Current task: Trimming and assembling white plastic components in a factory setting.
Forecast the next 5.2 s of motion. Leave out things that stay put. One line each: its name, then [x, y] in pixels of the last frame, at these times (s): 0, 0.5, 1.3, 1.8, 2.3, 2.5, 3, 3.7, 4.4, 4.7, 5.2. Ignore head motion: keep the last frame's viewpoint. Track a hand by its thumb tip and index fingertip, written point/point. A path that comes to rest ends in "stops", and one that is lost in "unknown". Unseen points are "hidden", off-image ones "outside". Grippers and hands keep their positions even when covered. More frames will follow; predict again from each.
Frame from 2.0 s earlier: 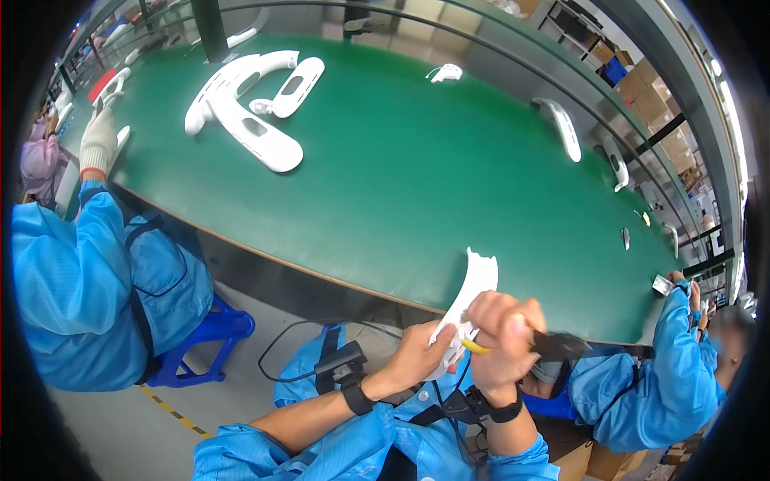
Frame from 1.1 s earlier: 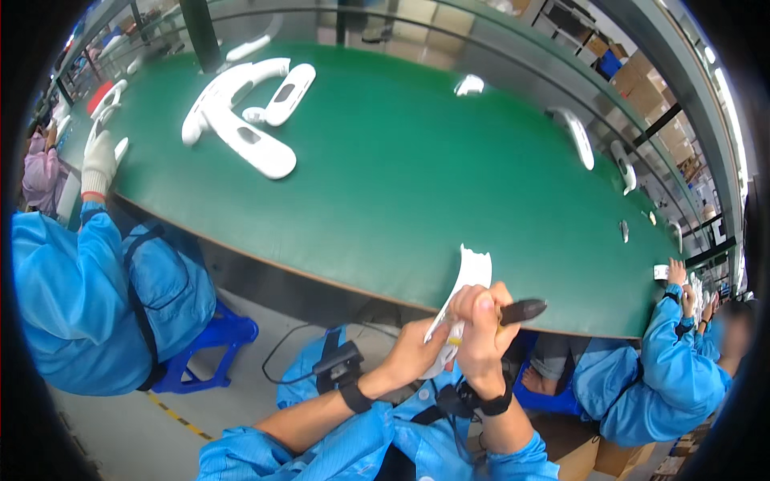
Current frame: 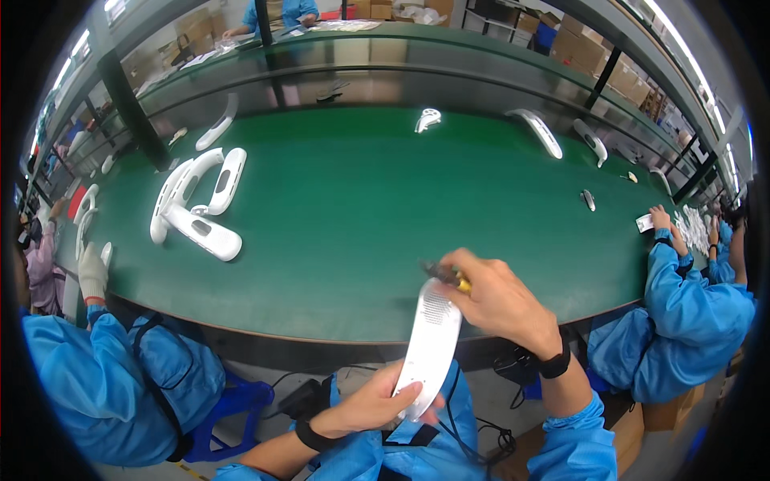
yellow-handled cutting pliers: [452, 278] [480, 310] [462, 305] [458, 305] [486, 310] [477, 315] [454, 323] [456, 332] [453, 332] [449, 343] [445, 364]
curved white plastic shell: [433, 345] [398, 331] [388, 328] [389, 328] [390, 332] [389, 334] [392, 338] [393, 352] [399, 342] stops
left hand: [422, 390]/[437, 376] [411, 356]/[425, 373] [412, 357]/[424, 373] [414, 358]/[425, 374] [417, 355]/[426, 371] [417, 356]/[427, 370] [417, 355]/[428, 365] [415, 357]/[423, 375] [417, 362]/[424, 379] [413, 365]/[417, 377] [412, 360]/[415, 367]
right hand: [446, 287]/[457, 282] [466, 292]/[460, 316] [453, 297]/[446, 318] [445, 290]/[444, 313] [456, 295]/[455, 317] [447, 302]/[449, 322] [425, 321]/[436, 327] [470, 343]/[478, 313] [467, 334]/[483, 312] [453, 354]/[485, 345] [452, 351]/[460, 391]

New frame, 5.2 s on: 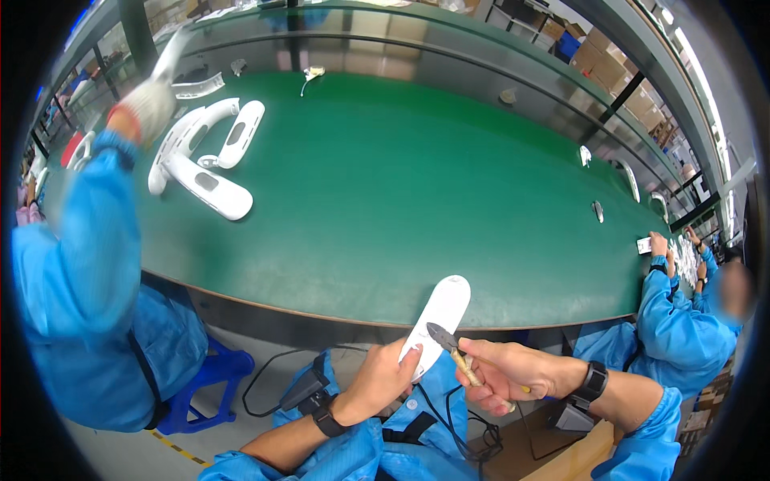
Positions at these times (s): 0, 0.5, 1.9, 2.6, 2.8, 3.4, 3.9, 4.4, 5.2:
yellow-handled cutting pliers: [458, 355] [568, 265] [568, 273] [547, 280] [548, 283] [464, 295] [391, 383] [407, 372] [336, 325]
curved white plastic shell: [436, 326] [528, 275] [484, 62] stops
curved white plastic shell: [242, 133] [242, 133] [274, 128] [313, 149] [315, 164] [347, 345] [290, 318] [312, 335] [289, 321]
left hand: [421, 347]/[420, 355] [461, 300]/[469, 276] [281, 152]/[265, 126] [310, 209]/[299, 158] [303, 222]/[292, 179] [335, 332]/[364, 320] [304, 346]/[322, 317] [325, 350]/[342, 363] [309, 339]/[331, 358]
right hand: [466, 342]/[471, 384] [584, 264]/[553, 269] [567, 278]/[545, 268] [554, 286]/[532, 275] [549, 287]/[528, 278] [435, 334]/[432, 302] [346, 390]/[358, 370] [387, 388]/[386, 353] [313, 292]/[325, 324]

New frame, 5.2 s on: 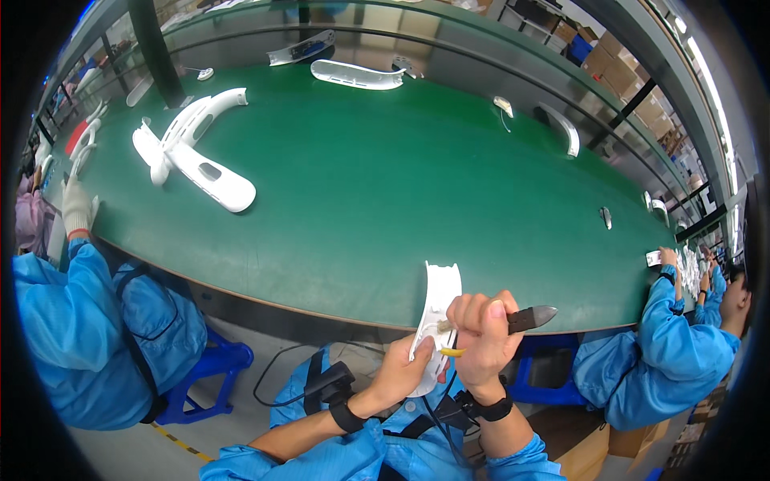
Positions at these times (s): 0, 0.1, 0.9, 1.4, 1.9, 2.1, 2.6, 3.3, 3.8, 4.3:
yellow-handled cutting pliers: [508, 323] [529, 334] [478, 331] [477, 332] [463, 343] [489, 344] [458, 335] [482, 348] [463, 362] [503, 313]
curved white plastic shell: [436, 325] [437, 325] [429, 316] [423, 319] [423, 319] [426, 317] [427, 320] [429, 324] [365, 319] [448, 374]
left hand: [431, 337]/[444, 350] [428, 337]/[442, 353] [423, 333]/[432, 337] [409, 343]/[426, 348] [407, 342]/[421, 351] [409, 342]/[424, 348] [411, 346]/[425, 354] [417, 349]/[428, 359] [400, 361]/[413, 326] [400, 403]/[438, 378]
right hand: [494, 303]/[491, 324] [516, 310]/[508, 330] [461, 307]/[464, 328] [454, 306]/[459, 326] [444, 319]/[442, 335] [464, 319]/[468, 335] [434, 312]/[445, 330] [428, 322]/[445, 339] [432, 360]/[444, 349] [489, 331]/[495, 317]

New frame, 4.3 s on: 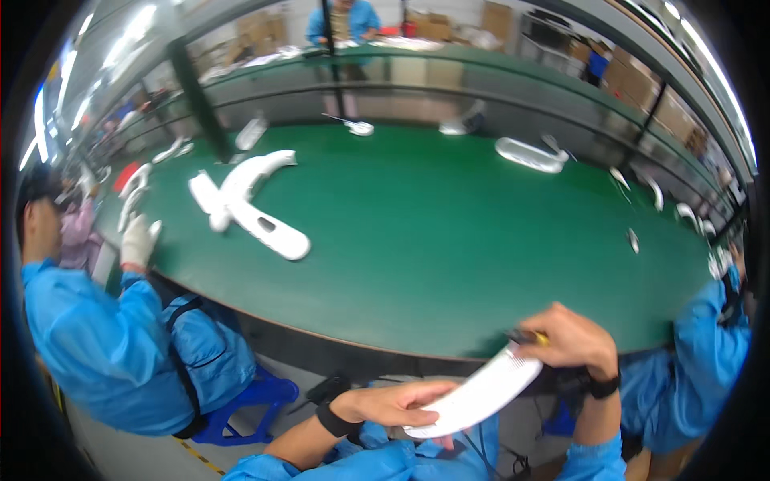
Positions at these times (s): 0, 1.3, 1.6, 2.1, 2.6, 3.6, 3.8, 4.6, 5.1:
yellow-handled cutting pliers: [531, 338] [543, 346] [504, 340] [499, 339] [512, 344] [486, 339] [472, 335] [484, 335] [565, 342]
curved white plastic shell: [481, 394] [457, 357] [454, 354] [455, 351] [460, 353] [460, 352] [457, 356] [450, 352] [444, 353]
left hand: [436, 415]/[473, 400] [451, 375]/[457, 393] [447, 375]/[455, 392] [448, 372]/[456, 390] [450, 374]/[457, 389] [449, 374]/[455, 389] [450, 373]/[454, 388] [444, 371]/[452, 383] [424, 358]/[459, 375]
right hand: [518, 355]/[525, 343] [518, 323]/[514, 345] [504, 328]/[501, 347] [499, 332]/[498, 348] [488, 327]/[493, 346] [457, 325]/[463, 343] [452, 326]/[454, 341] [455, 337]/[460, 341] [552, 349]/[553, 342]

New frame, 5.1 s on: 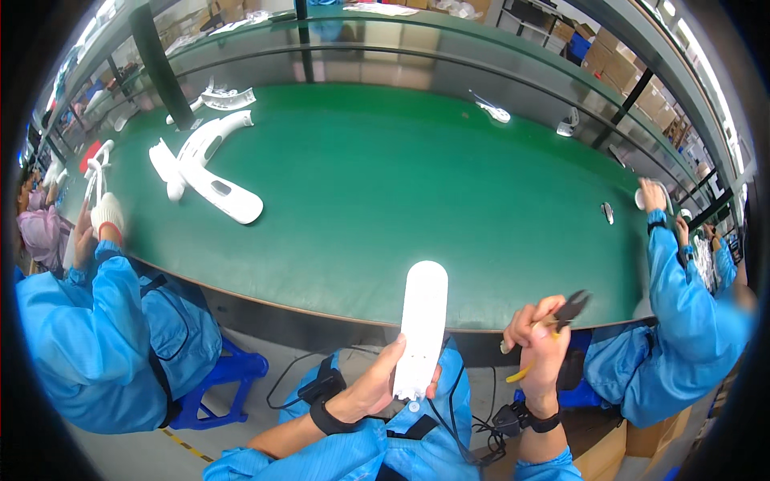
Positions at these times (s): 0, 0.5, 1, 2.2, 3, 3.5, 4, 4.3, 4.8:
yellow-handled cutting pliers: [553, 322] [539, 304] [517, 321] [510, 321] [565, 294] [553, 306] [549, 308] [542, 298] [522, 299]
curved white plastic shell: [422, 328] [431, 316] [384, 320] [406, 306] [443, 206] [477, 97] stops
curved white plastic shell: [186, 112] [186, 112] [186, 112] [186, 112] [186, 112] [186, 112] [292, 83] [292, 88] [299, 74]
left hand: [402, 334]/[438, 352] [422, 346]/[435, 349] [380, 328]/[360, 357] [391, 321]/[387, 342] [420, 177]/[446, 208] [425, 95]/[416, 88] [276, 110]/[269, 94] [277, 88]/[271, 80] [292, 101]/[283, 92]
right hand: [542, 330]/[540, 321] [524, 313]/[528, 282] [498, 326]/[509, 293] [495, 325]/[507, 297] [558, 296]/[544, 289] [543, 308]/[533, 295] [537, 306]/[528, 294] [533, 297]/[528, 290] [511, 299]/[515, 282]

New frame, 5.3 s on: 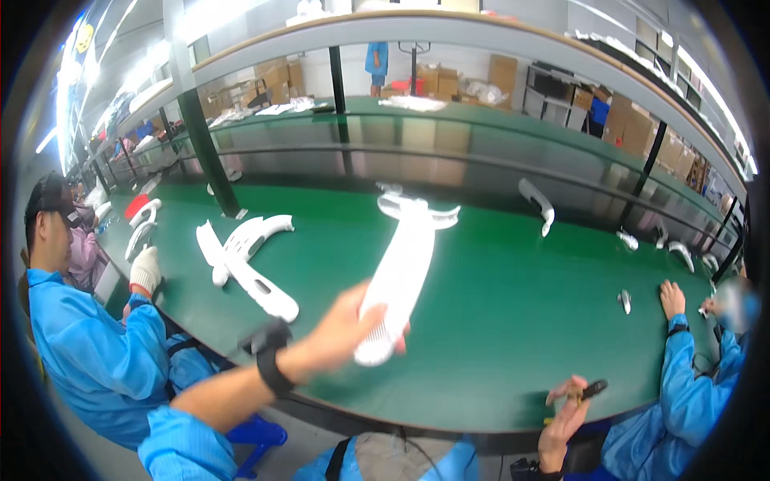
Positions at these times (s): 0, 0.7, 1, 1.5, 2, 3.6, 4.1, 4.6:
yellow-handled cutting pliers: [580, 394] [506, 423] [468, 418] [444, 424] [441, 432] [497, 447] [514, 430] [502, 358]
curved white plastic shell: [398, 283] [420, 418] [426, 413] [431, 410] [430, 411] [434, 415] outside [425, 431]
left hand: [390, 304]/[399, 299] [410, 431]/[422, 437] [414, 429]/[427, 439] [415, 429]/[429, 437] [415, 427]/[429, 432] [416, 431]/[431, 436] [382, 455]/[421, 438] [418, 447]/[427, 444]
right hand: [571, 402]/[571, 380] [497, 408]/[485, 427] [455, 400]/[456, 418] [430, 402]/[438, 420] [426, 411]/[433, 428] [488, 430]/[474, 440] [483, 439]/[482, 434] [476, 369]/[482, 366]

